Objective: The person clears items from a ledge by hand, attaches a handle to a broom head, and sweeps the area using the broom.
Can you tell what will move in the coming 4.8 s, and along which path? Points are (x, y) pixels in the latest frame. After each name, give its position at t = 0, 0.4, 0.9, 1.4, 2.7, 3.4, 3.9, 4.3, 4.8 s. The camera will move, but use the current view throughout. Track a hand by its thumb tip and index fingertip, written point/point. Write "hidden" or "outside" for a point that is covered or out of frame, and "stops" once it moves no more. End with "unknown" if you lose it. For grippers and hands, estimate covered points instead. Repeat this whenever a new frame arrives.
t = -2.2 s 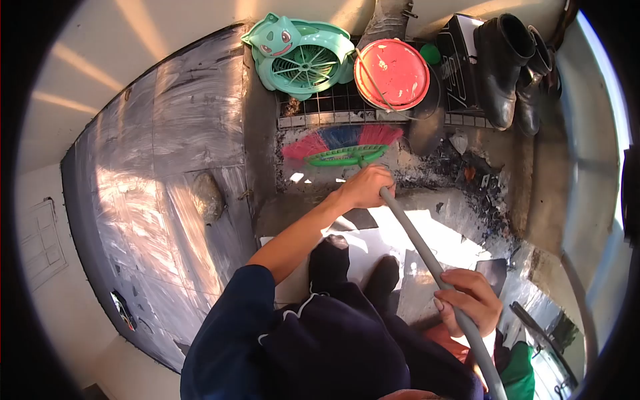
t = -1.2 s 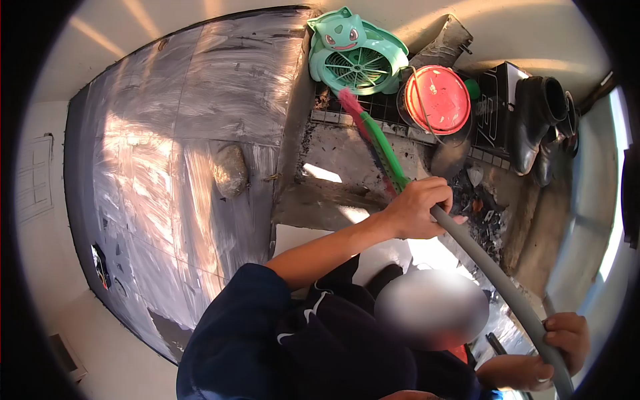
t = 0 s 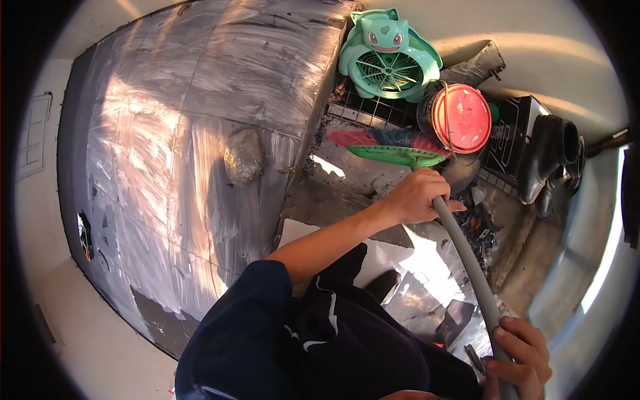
broom with grey handle and green head: (445, 215) (408, 190) (401, 199) (386, 209) (447, 216) (443, 196) (453, 206) (481, 237) (415, 233)
left hand: (457, 207)/(435, 200) (422, 167)/(402, 171) (418, 183)/(405, 189) (408, 197)/(397, 202) (439, 212)/(426, 218) (439, 207)/(434, 179) (460, 207)/(446, 135) (460, 185)/(427, 164) (416, 207)/(418, 185)
right hand: (496, 358)/(499, 356) (424, 321)/(439, 313) (441, 356)/(454, 360) (435, 353)/(451, 357) unknown

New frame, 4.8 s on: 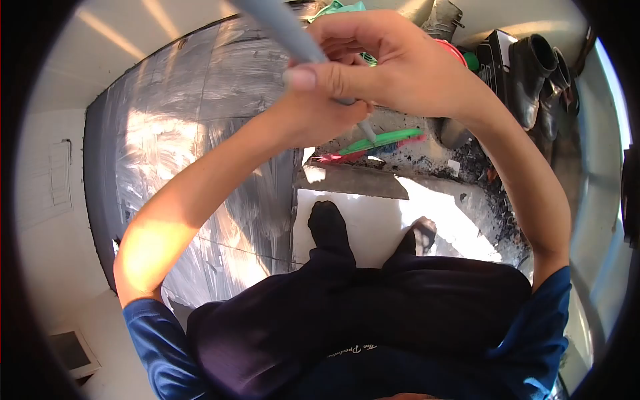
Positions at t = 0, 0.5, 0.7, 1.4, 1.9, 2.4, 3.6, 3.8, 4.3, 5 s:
broom with grey handle and green head: (345, 98) (292, 141) (285, 131) (289, 122) (327, 112) (347, 133) (305, 133) (342, 140) (325, 147) (322, 129)
left hand: (364, 102)/(361, 87) (264, 123)/(264, 94) (264, 106)/(261, 88) (170, 98)/(178, 110) (218, 81)/(221, 95) (281, 97)/(278, 113) (268, 101)/(262, 114) (297, 110)/(291, 124) (280, 115)/(272, 131) (275, 105)/(262, 118)
right hand: (303, 94)/(296, 56) (373, 162)/(369, 152) (368, 155)/(360, 147) (364, 139)/(363, 139) (421, 138)/(420, 138) (450, 156)/(448, 155) (409, 156)/(405, 156) (463, 156)/(459, 156) (412, 161)/(409, 161) (397, 153)/(394, 148)

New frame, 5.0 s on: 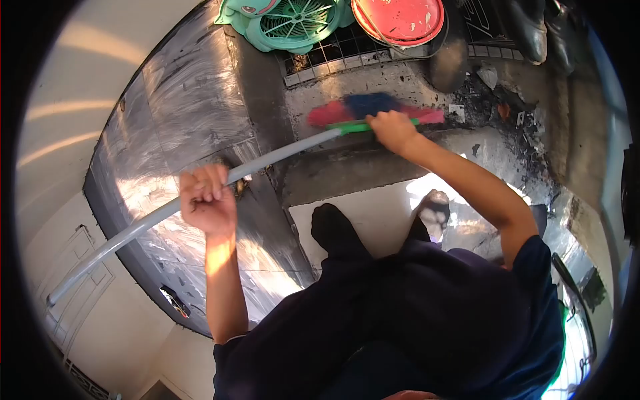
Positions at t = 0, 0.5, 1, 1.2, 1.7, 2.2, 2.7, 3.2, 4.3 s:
broom with grey handle and green head: (275, 156) (298, 128) (380, 148) (377, 129) (424, 143) (434, 144) (498, 163) (461, 127) (426, 131)
left hand: (200, 185)/(197, 201) (157, 184)/(159, 200) (322, 147)/(309, 162) (230, 175)/(219, 189) (374, 133)/(375, 152) (323, 122)/(326, 152) (310, 134)/(314, 199) (427, 93)/(424, 124) (345, 86)/(351, 118)
right hand: (382, 127)/(376, 121) (423, 118)/(407, 100) (507, 149)/(496, 139) (480, 141)/(464, 113) (526, 135)/(512, 128) (495, 141)/(488, 137) (530, 163)/(522, 152) (550, 150)/(542, 142) (504, 139)/(498, 136)

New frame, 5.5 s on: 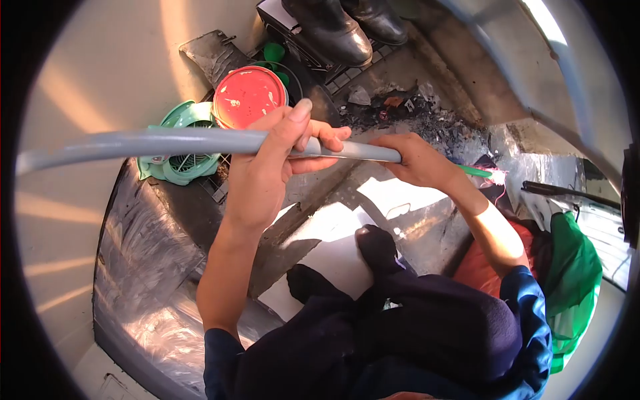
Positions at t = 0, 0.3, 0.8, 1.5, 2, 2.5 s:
broom with grey handle and green head: (365, 152) (416, 103) (476, 127) (496, 168) (522, 203) (413, 150)
dusty dark shoe: (322, 107) (320, 107) (316, 106) (306, 80) (305, 84) (303, 87)
left hand: (291, 98)/(302, 139) (353, 92)/(355, 77) (350, 129)/(307, 126) (331, 90)/(282, 90) (328, 100)/(289, 95) (325, 194)/(295, 123)
right hand: (384, 164)/(379, 145) (417, 144)/(421, 147) (450, 167)/(450, 181) (455, 186)/(460, 202) (481, 197)/(478, 210) (349, 164)/(393, 183)

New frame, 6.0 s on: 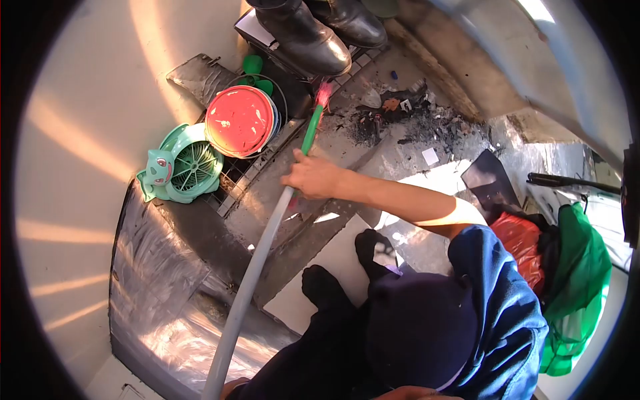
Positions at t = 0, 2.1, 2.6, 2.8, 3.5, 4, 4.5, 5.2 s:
broom with grey handle and green head: hidden (270, 253) (313, 214) (309, 215) (307, 228) (274, 227) (278, 216) (314, 192)

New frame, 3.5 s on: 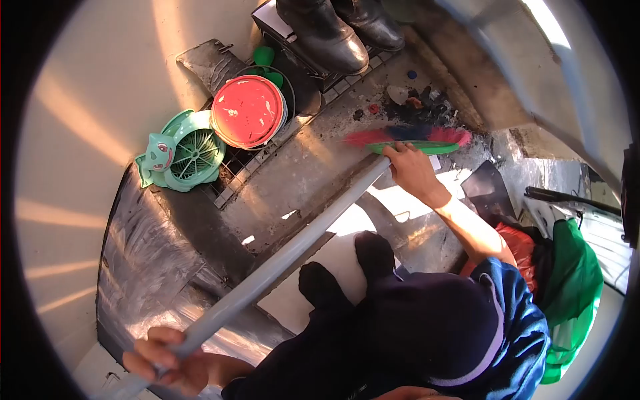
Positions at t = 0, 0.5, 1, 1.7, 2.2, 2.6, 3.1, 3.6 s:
broom with grey handle and green head: (320, 225) (281, 222) (291, 211) (331, 189) (354, 179) (378, 143) (416, 84) (489, 44)
left hand: (169, 387)/(154, 371) (195, 371)/(177, 358) outside (170, 385)/(153, 373) outside unknown
right hand: (391, 166)/(385, 155) (340, 165)/(329, 156) (347, 153)/(336, 142) (398, 132)/(391, 117) (392, 115)/(384, 108) unknown

